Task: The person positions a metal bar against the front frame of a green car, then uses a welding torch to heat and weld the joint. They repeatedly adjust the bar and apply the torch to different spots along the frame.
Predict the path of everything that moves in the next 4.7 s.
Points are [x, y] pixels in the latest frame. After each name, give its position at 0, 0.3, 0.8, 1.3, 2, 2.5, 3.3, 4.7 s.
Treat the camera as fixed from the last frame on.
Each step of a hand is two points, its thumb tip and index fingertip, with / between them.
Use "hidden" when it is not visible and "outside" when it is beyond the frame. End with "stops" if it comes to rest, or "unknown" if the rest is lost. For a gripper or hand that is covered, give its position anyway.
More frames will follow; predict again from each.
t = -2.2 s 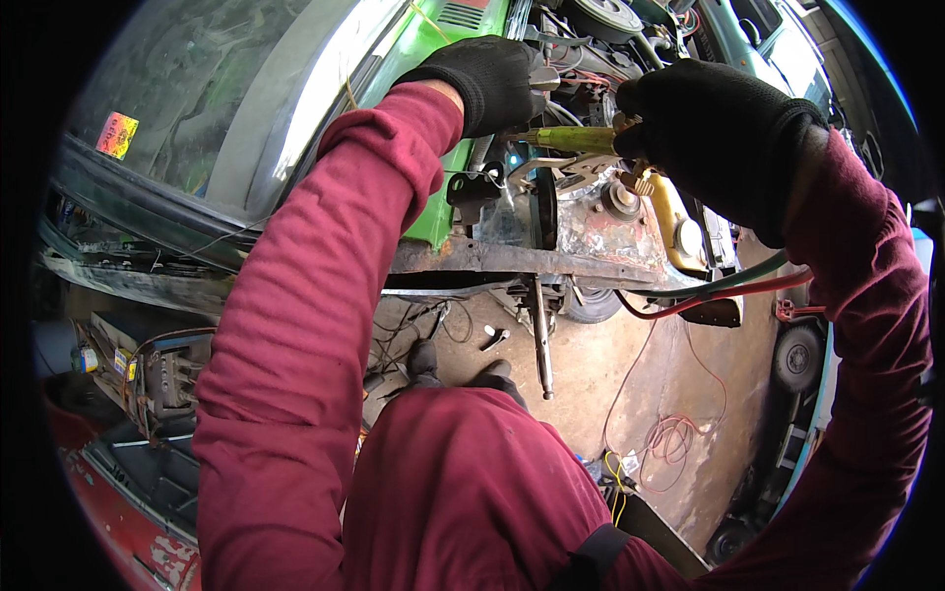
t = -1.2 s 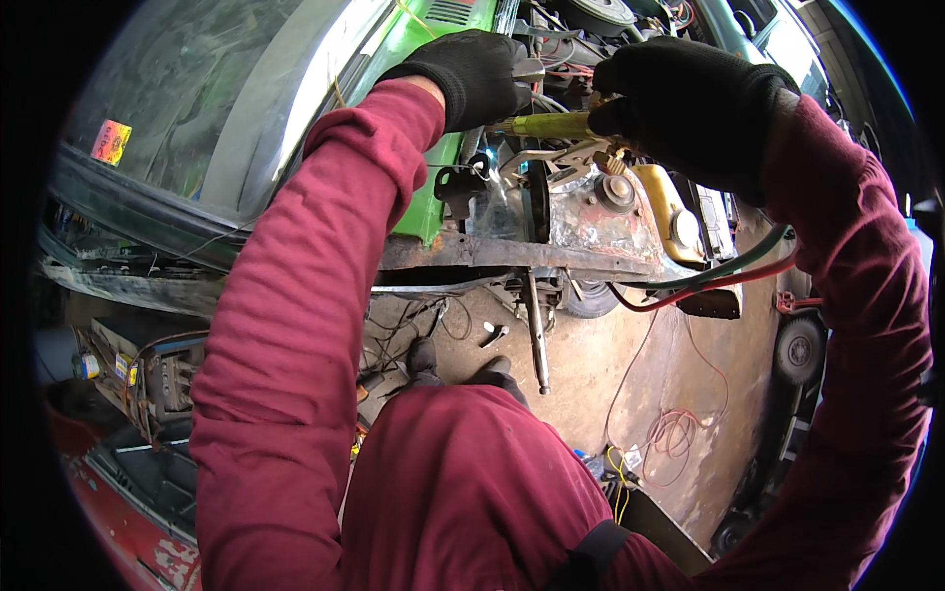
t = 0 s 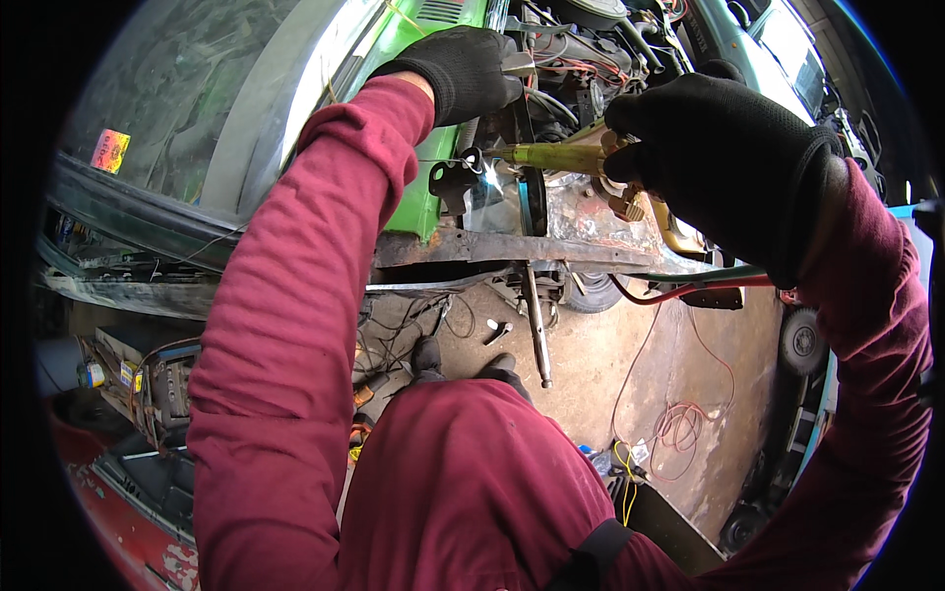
brass welding torch: [570, 157] [574, 170] [572, 177] [583, 181] [575, 172] [568, 153] [569, 198] [612, 226]
left hand: [512, 84]/[501, 61] [511, 82]/[500, 60] [512, 83]/[497, 60] [509, 85]/[495, 63] [513, 85]/[503, 68] [511, 87]/[500, 64] [505, 87]/[483, 62] [505, 90]/[481, 60]
right hand: [629, 170]/[616, 120] [643, 176]/[621, 129] [639, 184]/[619, 143] [634, 191]/[632, 165] [627, 190]/[629, 159] [629, 168]/[620, 150] [623, 230]/[623, 206] [659, 275]/[667, 246]

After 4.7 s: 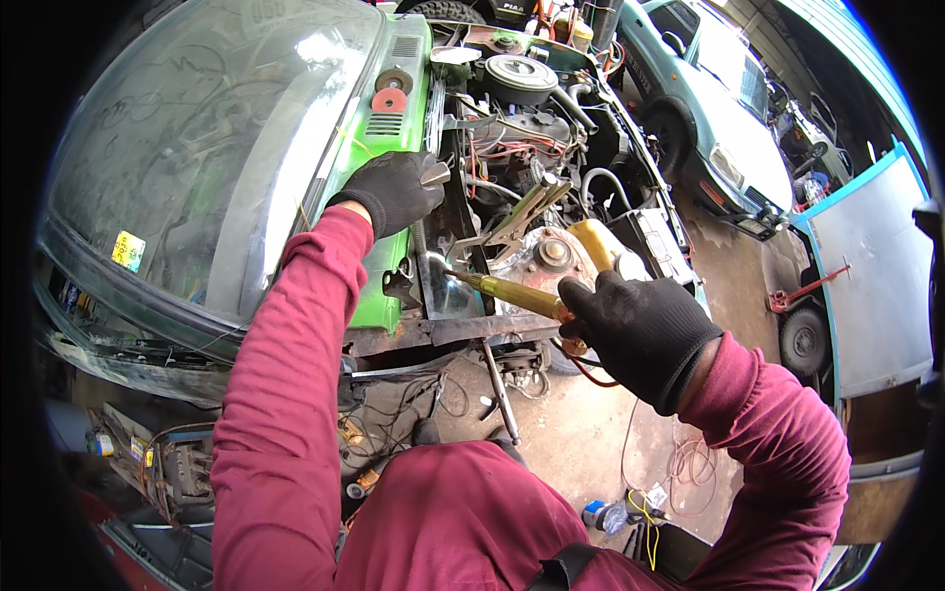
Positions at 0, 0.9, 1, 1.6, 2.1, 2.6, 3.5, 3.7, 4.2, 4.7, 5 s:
brass welding torch: [529, 298] [492, 269] [487, 264] [470, 261] [462, 249] [455, 254] [489, 303] [495, 304] [553, 330] [544, 331] [532, 324]
right hand: [578, 330]/[580, 304] [537, 292]/[542, 273] [534, 285]/[537, 268] [514, 285]/[520, 274] [507, 263]/[511, 252] [493, 268]/[500, 262] [533, 330]/[533, 302] [544, 340]/[545, 308] [609, 388]/[612, 348] [578, 398]/[590, 361] [567, 387]/[575, 350]

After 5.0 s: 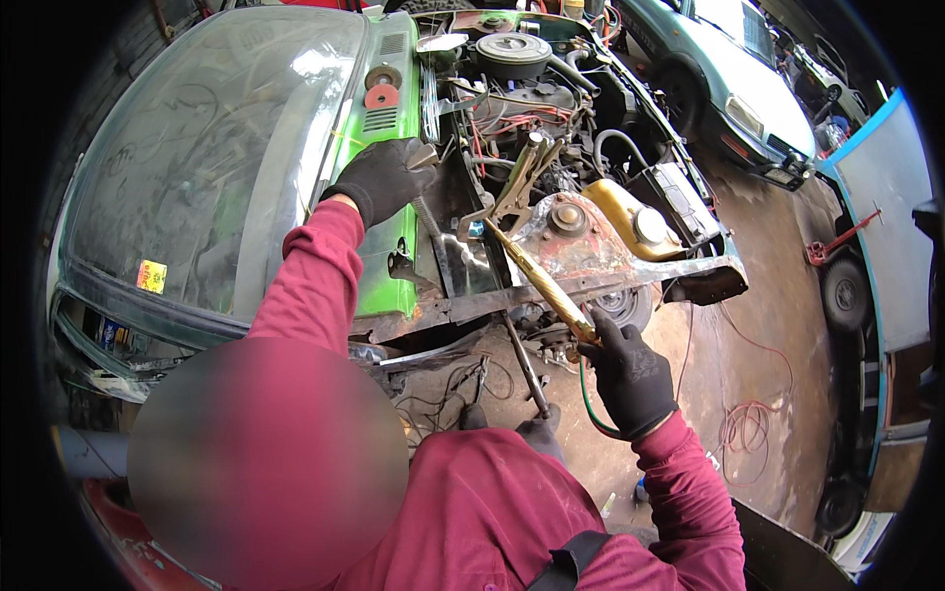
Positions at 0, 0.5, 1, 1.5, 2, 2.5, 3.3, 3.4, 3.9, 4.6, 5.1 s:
brass welding torch: [549, 291] [552, 292] [553, 290] [554, 288] [564, 318] [560, 327] [565, 312] [560, 303] [567, 298] [580, 289] [592, 296]
steel chisel bar: [422, 157] [422, 156] [422, 157] [422, 156] [427, 156] [426, 153] [422, 164] [422, 165] [423, 167] [436, 159] [438, 187]
left hand: [432, 171]/[409, 149] [433, 171]/[408, 149] [430, 170]/[408, 149] [432, 170]/[408, 148] [433, 171]/[414, 155] [430, 170]/[410, 155] [433, 177]/[411, 157] [432, 180]/[409, 159] [430, 181]/[417, 158] [438, 176]/[423, 148] [441, 204]/[431, 173]
right hand: [593, 354]/[596, 314] [599, 354]/[602, 313] [597, 351]/[603, 311] [595, 346]/[603, 307] [618, 390]/[623, 348] [608, 387]/[616, 346] [630, 370]/[628, 321] [630, 364]/[628, 314] [641, 350]/[641, 298] [669, 336]/[650, 290] [666, 356]/[665, 303]

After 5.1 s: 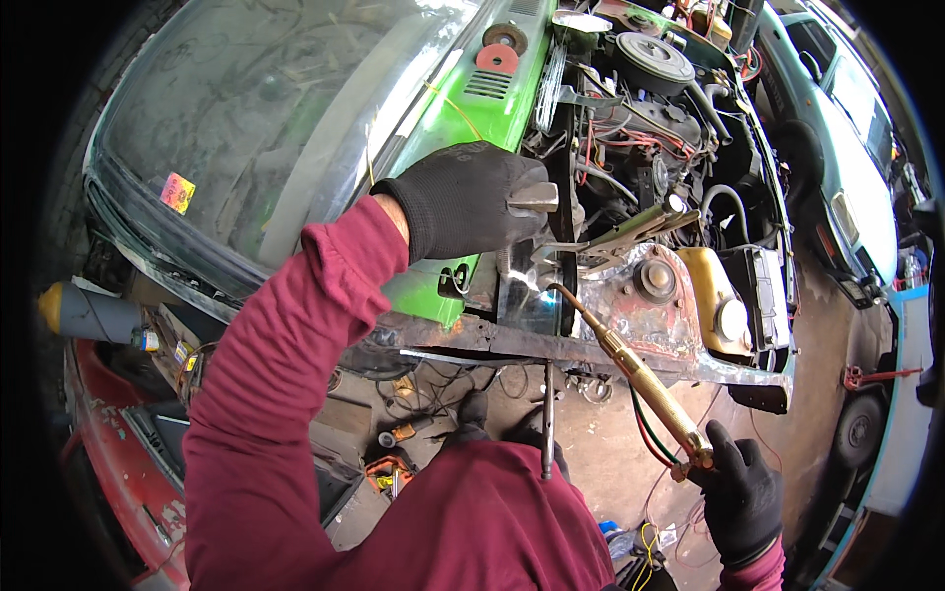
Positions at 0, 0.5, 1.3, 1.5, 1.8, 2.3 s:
brass welding torch: [647, 384] [630, 364] [606, 293] [584, 280] [576, 255] [593, 324]
steel chisel bar: [532, 198] [506, 177] [521, 176] [515, 175] [502, 172] [501, 174]
left hand: [529, 222]/[530, 176] [518, 195]/[501, 175] [522, 201]/[512, 175] [518, 198]/[506, 171] [515, 198]/[500, 166] [510, 199]/[494, 164]
right hand: [686, 477]/[713, 429] [684, 455]/[703, 402] [672, 385]/[680, 317] [639, 346]/[641, 287] [625, 312]/[631, 267] [640, 406]/[652, 341]

